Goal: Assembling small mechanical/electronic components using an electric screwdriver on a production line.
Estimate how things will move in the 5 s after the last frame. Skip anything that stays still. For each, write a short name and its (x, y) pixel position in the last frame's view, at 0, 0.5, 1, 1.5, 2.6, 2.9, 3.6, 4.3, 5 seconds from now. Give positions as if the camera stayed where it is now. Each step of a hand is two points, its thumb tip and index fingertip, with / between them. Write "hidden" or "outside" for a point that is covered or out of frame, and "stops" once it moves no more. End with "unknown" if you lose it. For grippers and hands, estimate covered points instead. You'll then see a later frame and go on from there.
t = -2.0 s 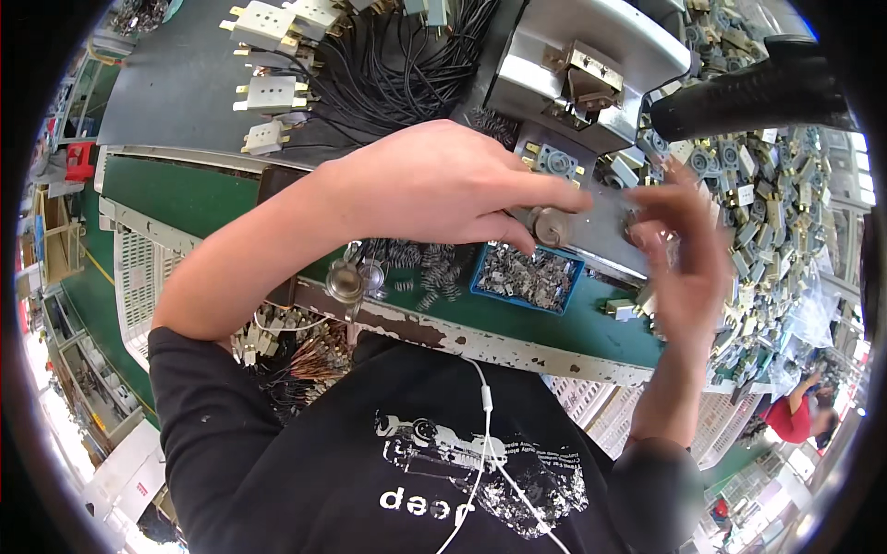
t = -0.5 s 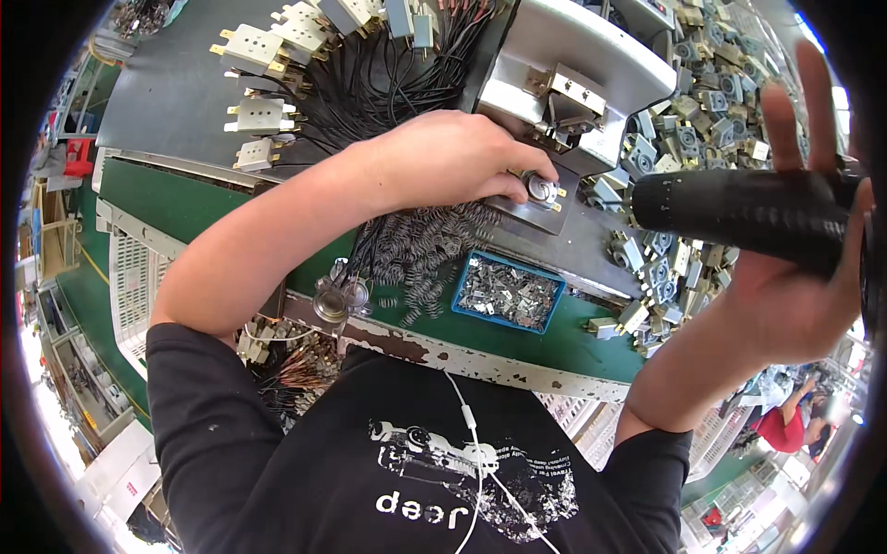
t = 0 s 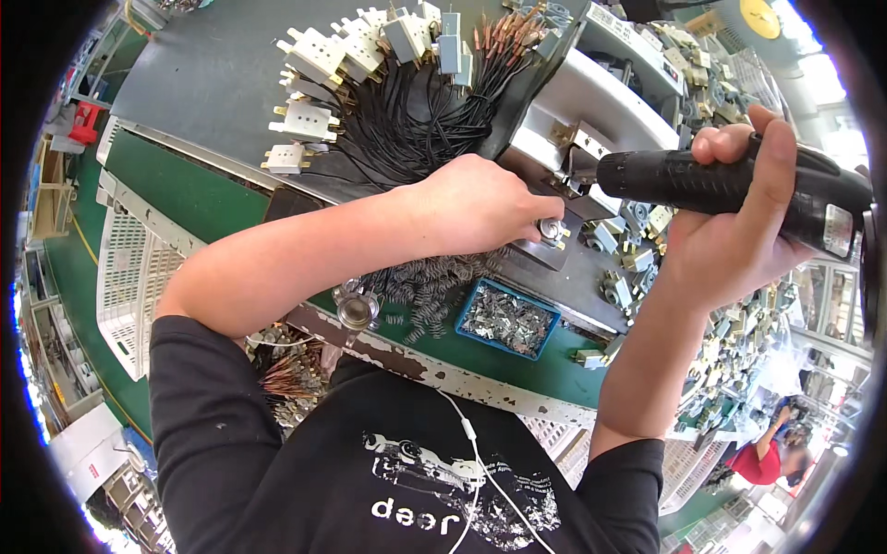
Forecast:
black electric screwdriver: (735, 187) (715, 122) (712, 226) (700, 224) (710, 250) (743, 235) (734, 196) (726, 152) (710, 188)
left hand: (529, 238)/(537, 216) (527, 239)/(545, 215) (529, 235)/(549, 210) (531, 236)/(550, 212) (495, 313)/(498, 310) (500, 324)/(507, 318) (507, 312)/(527, 311) (523, 241)/(520, 227) (518, 232)/(519, 224)
right hand: (778, 130)/(761, 115) (718, 71)/(766, 36) (735, 165)/(726, 152) (708, 171)/(713, 162) (783, 249)/(766, 204) (826, 230)/(805, 190) (750, 115)/(802, 160) (697, 89)/(794, 90) (672, 135)/(743, 109)

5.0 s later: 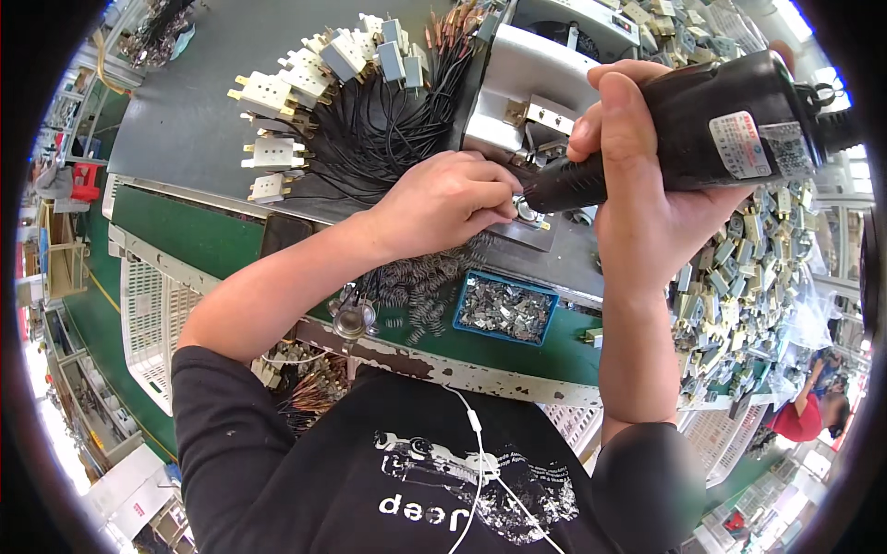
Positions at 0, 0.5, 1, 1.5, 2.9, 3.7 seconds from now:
black electric screwdriver: (679, 136) (633, 108) (626, 127) (749, 154) (704, 138) (704, 138)
grey thermostat housing with brass terminals: (531, 213) (531, 213) (531, 213) (528, 235) (305, 117) (305, 117)
round metal cap with black capillary tube: (528, 209) (532, 209) (533, 213) (523, 228) hidden hidden
grey thermostat housing with brass terminals: hidden hidden hidden hidden (590, 250) (521, 204)
left hand: (499, 220)/(499, 211) (511, 213)/(501, 194) (510, 222)/(499, 196) (506, 239)/(532, 214) (418, 180)/(421, 167) (355, 223)/(356, 218)
right hand: (610, 84)/(689, 37) (546, 75)/(560, 67) (544, 93)/(622, 16) (747, 100)/(779, 91) (576, 271)/(607, 231) (544, 227)/(536, 203)

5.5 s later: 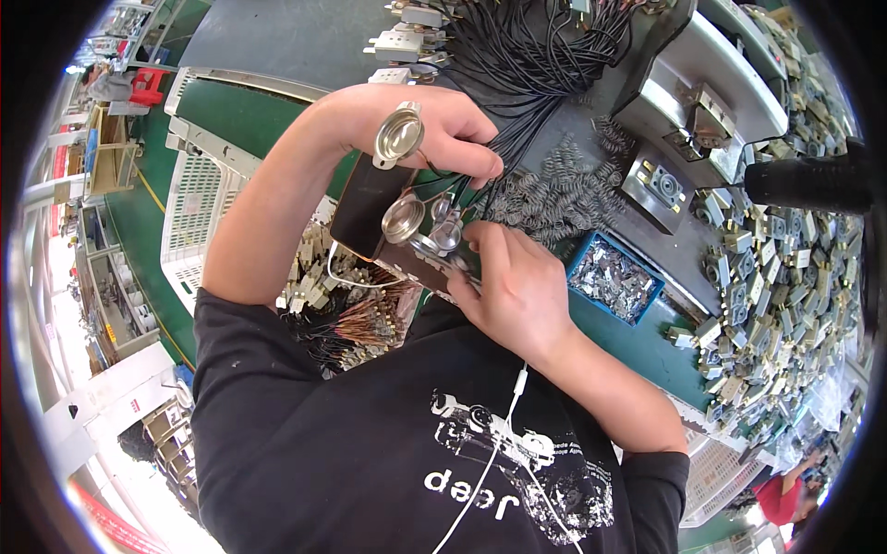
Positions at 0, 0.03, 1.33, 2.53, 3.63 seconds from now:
round metal cap with black capillary tube: hidden hidden hidden (664, 297) (712, 221)
round metal cap with black capillary tube: (399, 136) (397, 134) (445, 226) (458, 225) (458, 225)
left hand: (495, 176)/(459, 180) (496, 175)/(459, 181) (493, 205)/(450, 193) (654, 192)/(664, 181) (649, 226)/(661, 220)
right hand: (456, 270)/(475, 240) (461, 272)/(476, 241) (654, 257)/(636, 242) (634, 291)/(640, 259) (731, 236)/(722, 196)

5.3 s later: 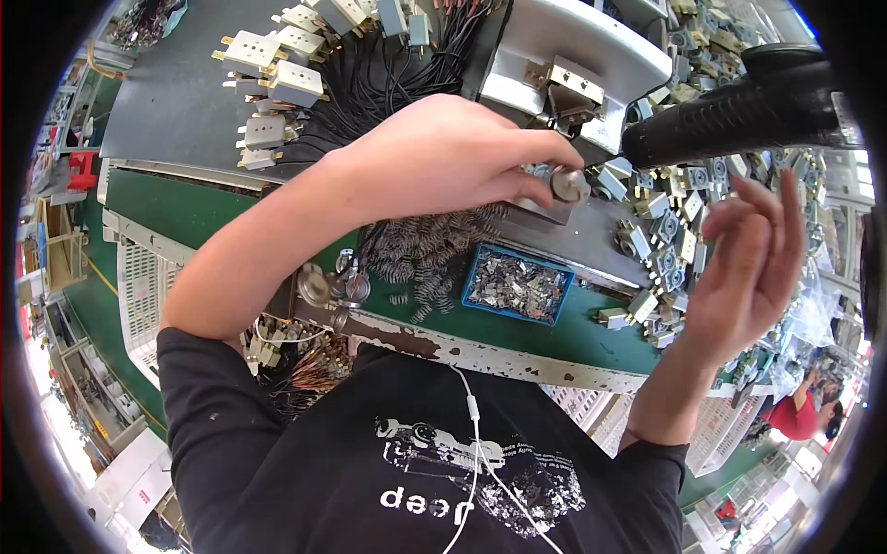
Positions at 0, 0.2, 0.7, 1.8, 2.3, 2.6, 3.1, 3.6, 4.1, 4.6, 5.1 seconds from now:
black electric screwdriver: (735, 118) (735, 118) (778, 187) (738, 96) (728, 102) (708, 63) (734, 74) (753, 103) (716, 41) (740, 169) (722, 161)
round metal cap with black capillary tube: (568, 184) (548, 177) stops
left hand: (537, 209)/(576, 173) (533, 192)/(551, 161) (533, 195)/(545, 165) (534, 196)/(543, 166) (535, 193)/(540, 166) (533, 196)/(546, 165) (532, 200)/(546, 168) (532, 197)/(541, 169) (532, 199)/(545, 169) (535, 193)/(544, 163) (532, 196)/(536, 167)

